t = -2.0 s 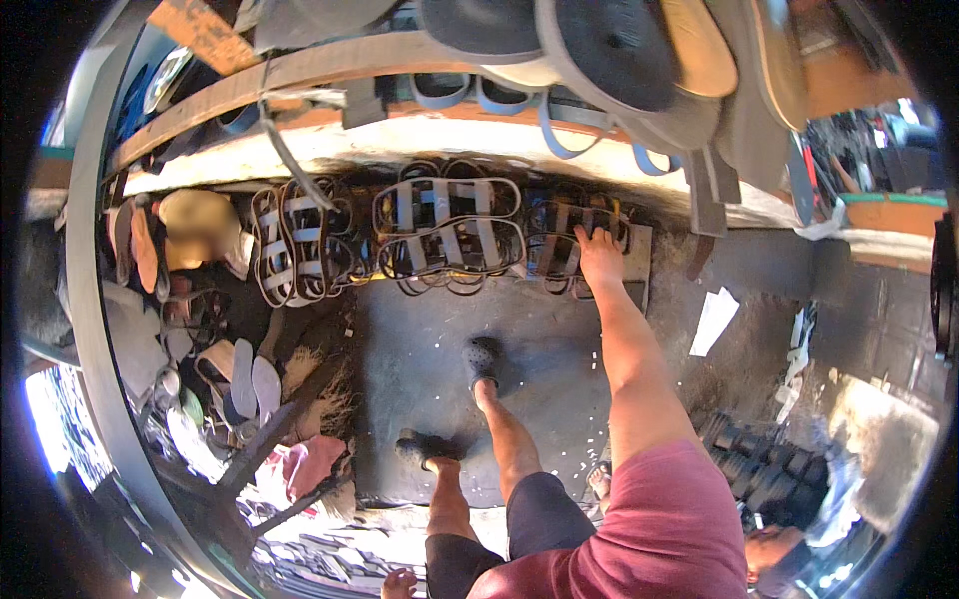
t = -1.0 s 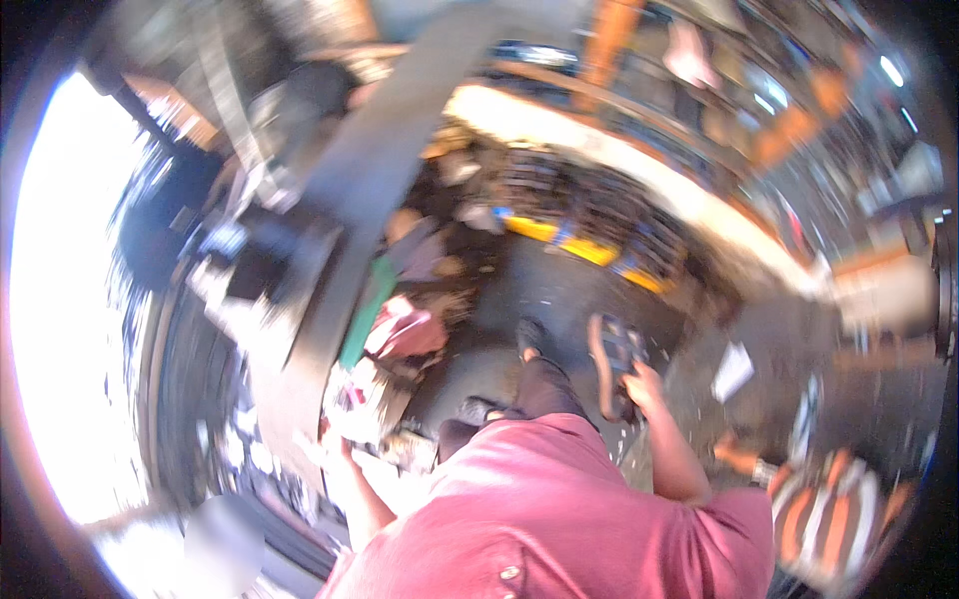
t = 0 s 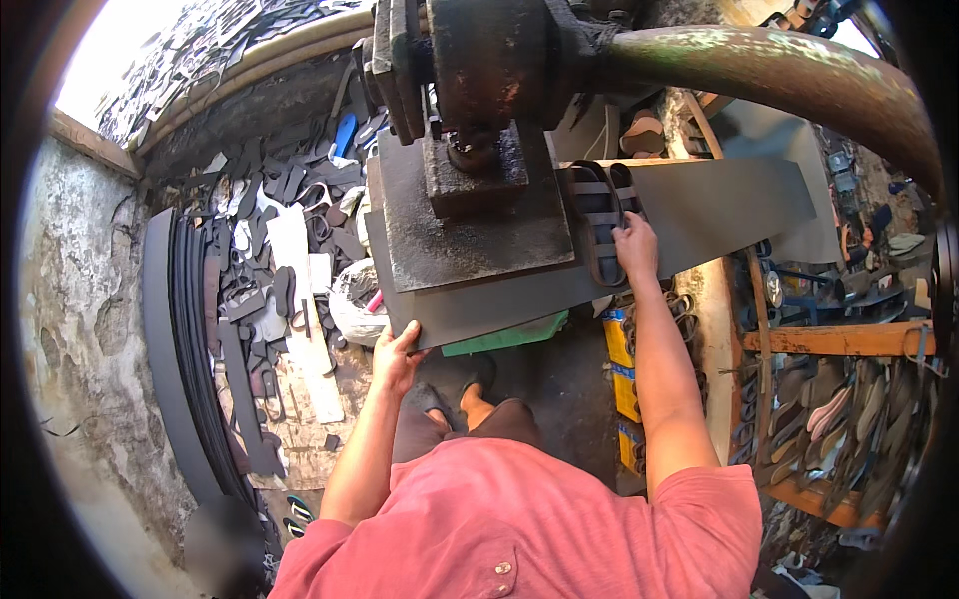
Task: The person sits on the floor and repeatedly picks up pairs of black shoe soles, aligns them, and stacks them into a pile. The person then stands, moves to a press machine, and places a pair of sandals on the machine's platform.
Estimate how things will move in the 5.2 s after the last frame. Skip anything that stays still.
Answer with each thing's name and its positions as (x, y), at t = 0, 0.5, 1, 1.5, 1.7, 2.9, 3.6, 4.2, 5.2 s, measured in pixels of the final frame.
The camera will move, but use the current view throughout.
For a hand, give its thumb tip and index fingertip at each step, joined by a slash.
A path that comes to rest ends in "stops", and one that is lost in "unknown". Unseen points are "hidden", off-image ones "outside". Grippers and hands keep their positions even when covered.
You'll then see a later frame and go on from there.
metal sole-shaped cutting die: (596, 222) (588, 208) (613, 273) (657, 440) (623, 458) (597, 335) (615, 217) (403, 282) (426, 290)
metal sole-shaped cutting die: (625, 207) (619, 207) (646, 276) (671, 454) (640, 469) (634, 343) (624, 210) (598, 238) (598, 238)
long black rubber sheet: (629, 228) (606, 226) (625, 248) (611, 345) (592, 315) (571, 245) (572, 245) (542, 279) (549, 265)
left hand: (414, 324)/(408, 312) (367, 287)/(360, 273) (386, 332)/(407, 311) (499, 441)/(515, 422) (462, 413)/(481, 409) (320, 262)/(303, 228) (379, 264)/(384, 260) (383, 284)/(391, 276) (399, 270)/(394, 242)
right hand: (614, 227)/(628, 212) (592, 229)/(619, 224) (634, 288)/(636, 298) (655, 461)/(650, 461) (622, 479)/(617, 481) (620, 354)/(626, 363) (609, 257)/(619, 248) (390, 325)/(409, 318) (430, 347)/(458, 314)

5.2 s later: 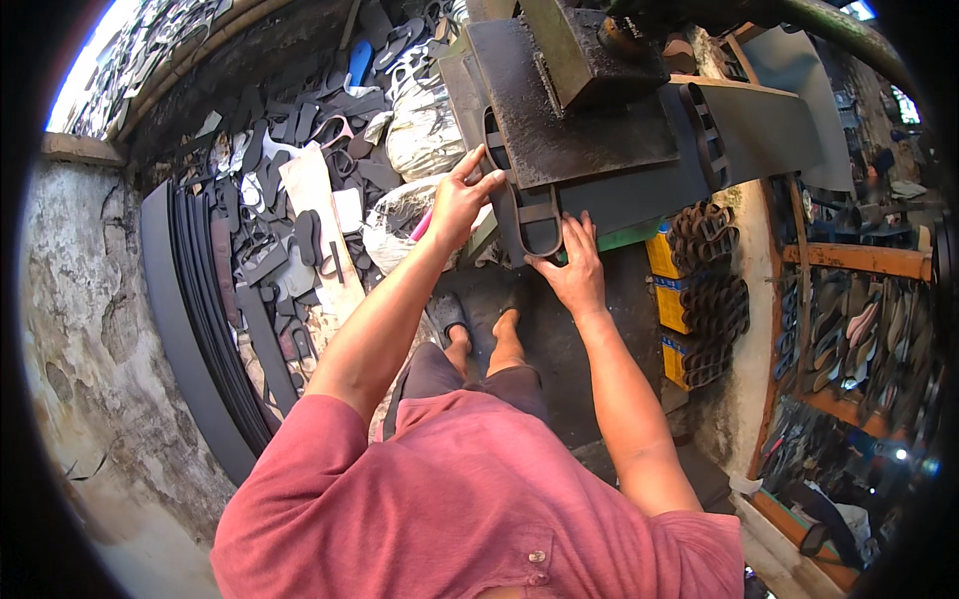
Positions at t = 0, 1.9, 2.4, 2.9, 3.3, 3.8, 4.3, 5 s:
metal sole-shaped cutting die: (527, 195) hidden hidden (477, 168) (448, 192) (405, 192) (558, 250) (711, 134)
metal sole-shaped cutting die: (703, 135) (703, 135) (703, 135) (703, 135) (703, 135) (703, 135) (703, 135) (675, 133)
long black rubber sheet: (659, 165) (694, 107) (694, 107) (685, 149) (671, 164) (678, 166) (678, 166) (681, 147)
long metal press lever: (847, 33) (764, 182) (828, 140) hidden hidden hidden hidden hidden
left hand: (501, 173)/(482, 146) (644, 308)/(658, 265) (577, 174)/(541, 151) (499, 185)/(453, 175) (462, 202)/(432, 196) (430, 269)/(369, 194) (568, 205)/(548, 210) (493, 198)/(469, 187)
right hand: (532, 258)/(562, 219) (724, 310)/(764, 316) unknown

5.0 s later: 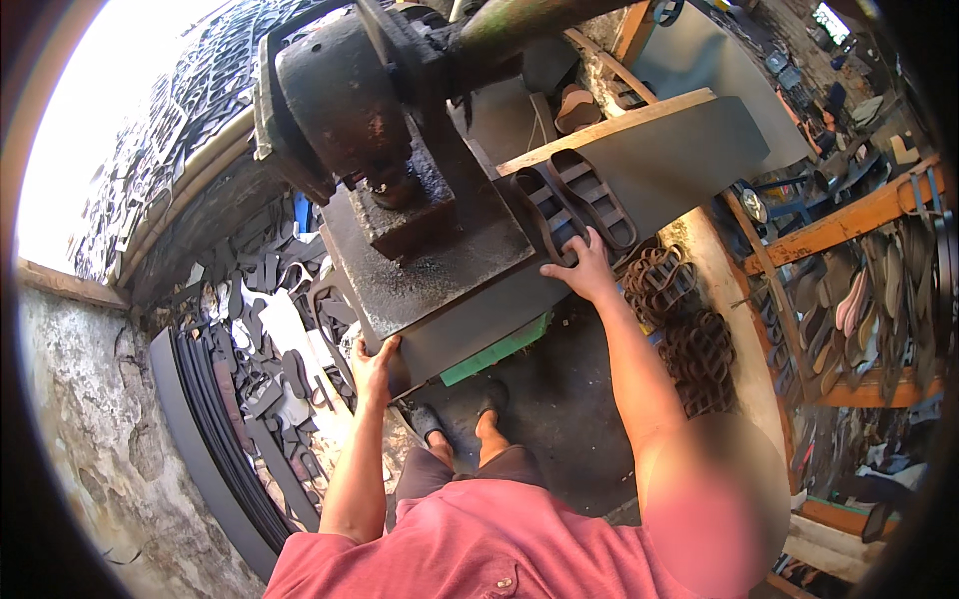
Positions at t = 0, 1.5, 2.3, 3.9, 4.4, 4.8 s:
metal sole-shaped cutting die: (548, 214) (380, 331) (420, 343) hidden hidden (368, 336)
long black rubber sheet: (562, 225) (514, 263) (551, 246) (566, 179) (566, 179) (538, 244)
long metal press lever: (539, 15) (539, 15) (539, 15) (544, 190) hidden hidden
left hand: (395, 336)/(380, 327) (387, 344)/(397, 340) (403, 335)/(396, 302) (579, 346)/(601, 328) (409, 334)/(403, 321) (384, 316)/(369, 319)
right hand: (549, 262)/(573, 245) (403, 382)/(425, 341) (470, 371)/(496, 324) (558, 353)/(598, 345) unknown

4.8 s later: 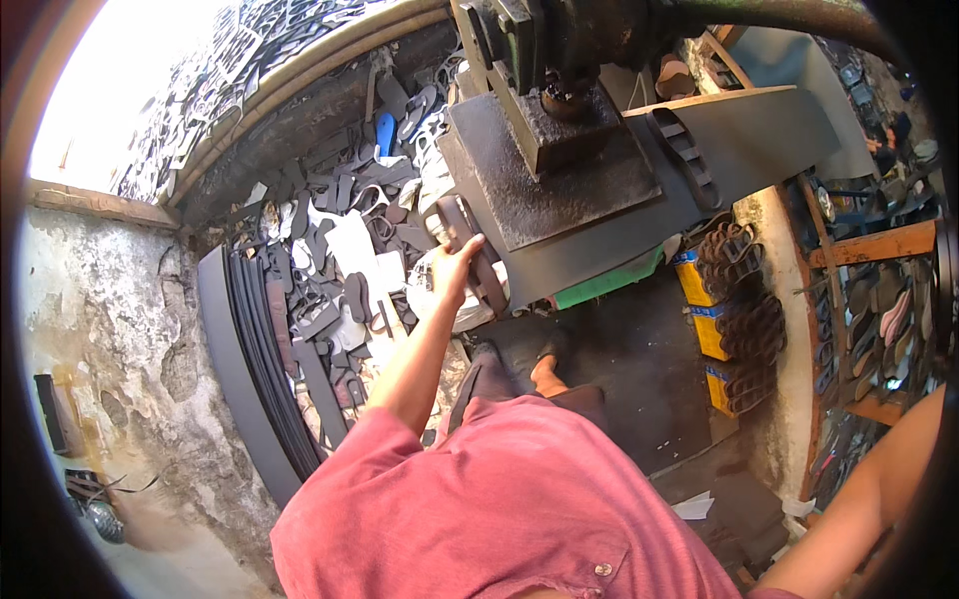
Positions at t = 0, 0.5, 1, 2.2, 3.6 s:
metal sole-shaped cutting die: (685, 157) (685, 157) (685, 157) (486, 254) hidden
metal sole-shaped cutting die: (469, 255) (555, 239) (717, 161) (667, 151) (667, 151)
long black rubber sheet: (652, 187) (657, 178) (661, 180) (630, 219) (667, 135)
left hand: (487, 237)/(460, 241) (571, 257)/(501, 213) (497, 264)/(467, 255) (474, 263)/(478, 258) (406, 230)/(392, 224)

